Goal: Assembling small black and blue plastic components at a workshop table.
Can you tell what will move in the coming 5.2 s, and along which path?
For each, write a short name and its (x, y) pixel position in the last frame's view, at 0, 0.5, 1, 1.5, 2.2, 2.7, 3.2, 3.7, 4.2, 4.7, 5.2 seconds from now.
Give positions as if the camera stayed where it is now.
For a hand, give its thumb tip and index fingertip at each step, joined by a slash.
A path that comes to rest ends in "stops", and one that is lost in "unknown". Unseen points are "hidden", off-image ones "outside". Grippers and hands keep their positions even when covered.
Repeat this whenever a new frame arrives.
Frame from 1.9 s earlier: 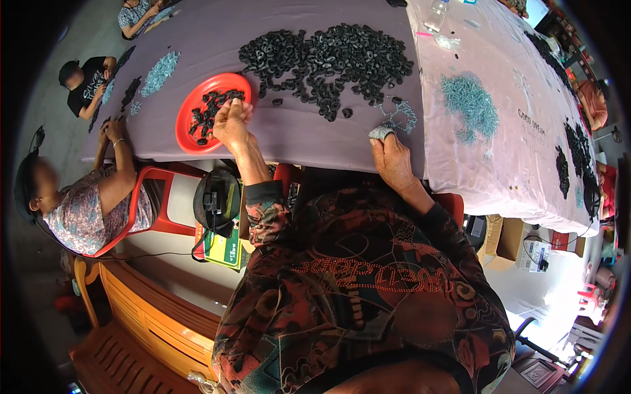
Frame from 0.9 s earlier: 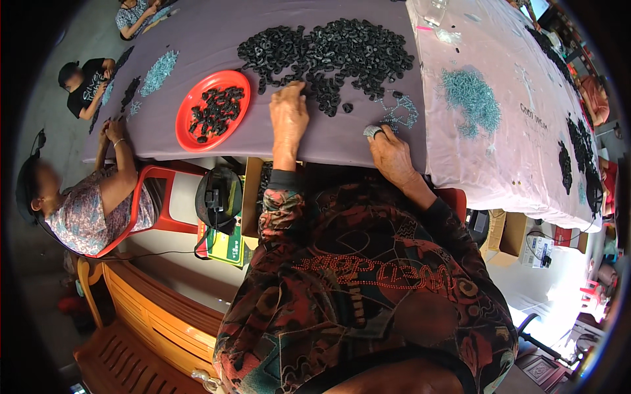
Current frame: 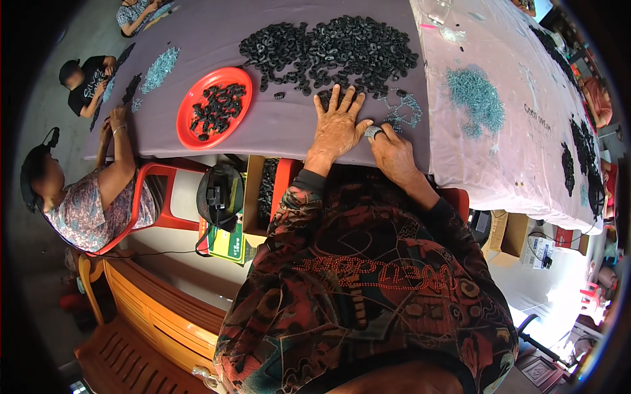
small black plastic piece: hidden hidden hidden hidden hidden hidden hidden (352, 99) (375, 110) (385, 114) (382, 111)
left hand: (371, 121)/(360, 93) (359, 119)/(360, 106) (347, 108)/(347, 100) (297, 98)/(293, 83) (288, 95)/(286, 90) (303, 94)/(296, 92) (343, 118)/(338, 108) (353, 105)/(348, 97) (374, 116)/(375, 105) (385, 121)/(385, 114) (384, 120)/(381, 112)
right hand: (372, 142)/(378, 140) (371, 142)/(379, 143) (371, 144)/(377, 144) (370, 144)/(376, 144) (370, 144)/(376, 143) (370, 144)/(377, 143) (372, 143)/(377, 141) (370, 141)/(382, 137) (371, 142)/(383, 138) (405, 110)/(405, 104) (397, 112)/(397, 105)

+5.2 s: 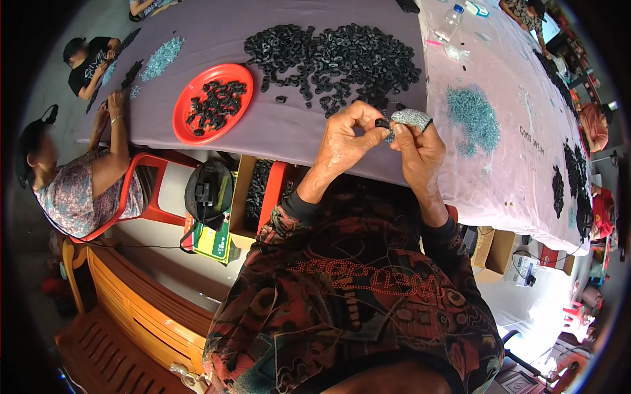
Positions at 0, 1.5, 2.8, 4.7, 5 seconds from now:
small black plastic piece: (382, 123) (384, 129) (380, 161) (373, 132) (373, 131)
left hand: (383, 132)/(380, 124) (384, 132)/(382, 133) (375, 163)/(379, 158) (369, 132)/(371, 130) (369, 133)/(371, 130)
right hand: (397, 126)/(397, 119) (395, 130)/(394, 129) (316, 106)/(316, 103) (386, 122)/(382, 120) (387, 121)/(384, 121)

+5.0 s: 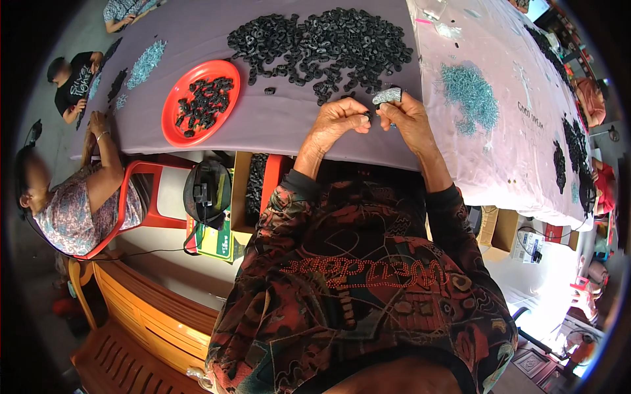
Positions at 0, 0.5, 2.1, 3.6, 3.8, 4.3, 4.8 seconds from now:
right hand: (382, 104)/(379, 104) (376, 112)/(375, 113) (382, 120)/(387, 126) (385, 125)/(387, 122) (383, 123)/(385, 121) (386, 118)/(388, 120) (386, 115)/(393, 120)

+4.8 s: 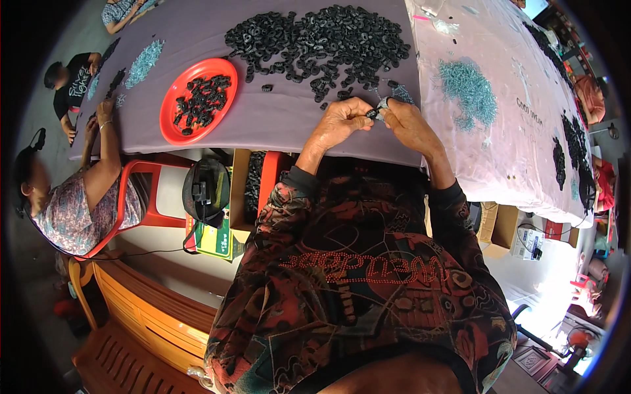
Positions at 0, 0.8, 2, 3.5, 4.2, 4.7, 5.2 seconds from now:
left hand: (369, 119)/(372, 114) (372, 119)/(375, 119) (373, 119)/(371, 122) (368, 114)/(367, 119) (366, 110)/(367, 115) stops
right hand: (384, 110)/(391, 116) (385, 114)/(392, 118) (385, 125)/(387, 120) (378, 121)/(381, 117) (363, 124)/(376, 115) (361, 123)/(376, 114) (365, 121)/(378, 108)

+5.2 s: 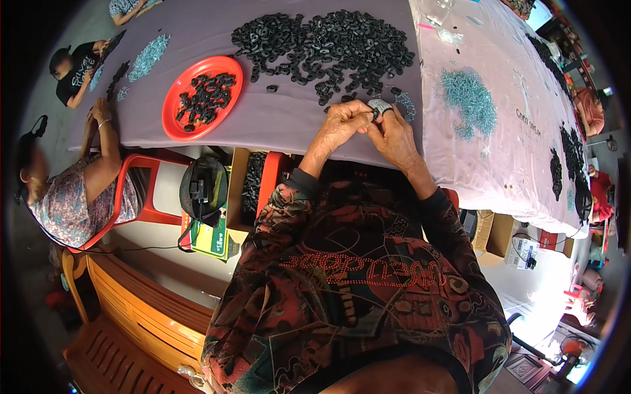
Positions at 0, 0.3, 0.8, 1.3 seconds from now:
right hand: (367, 126)/(380, 114) (368, 125)/(380, 114) (379, 119)/(383, 116) (384, 115)/(388, 115)

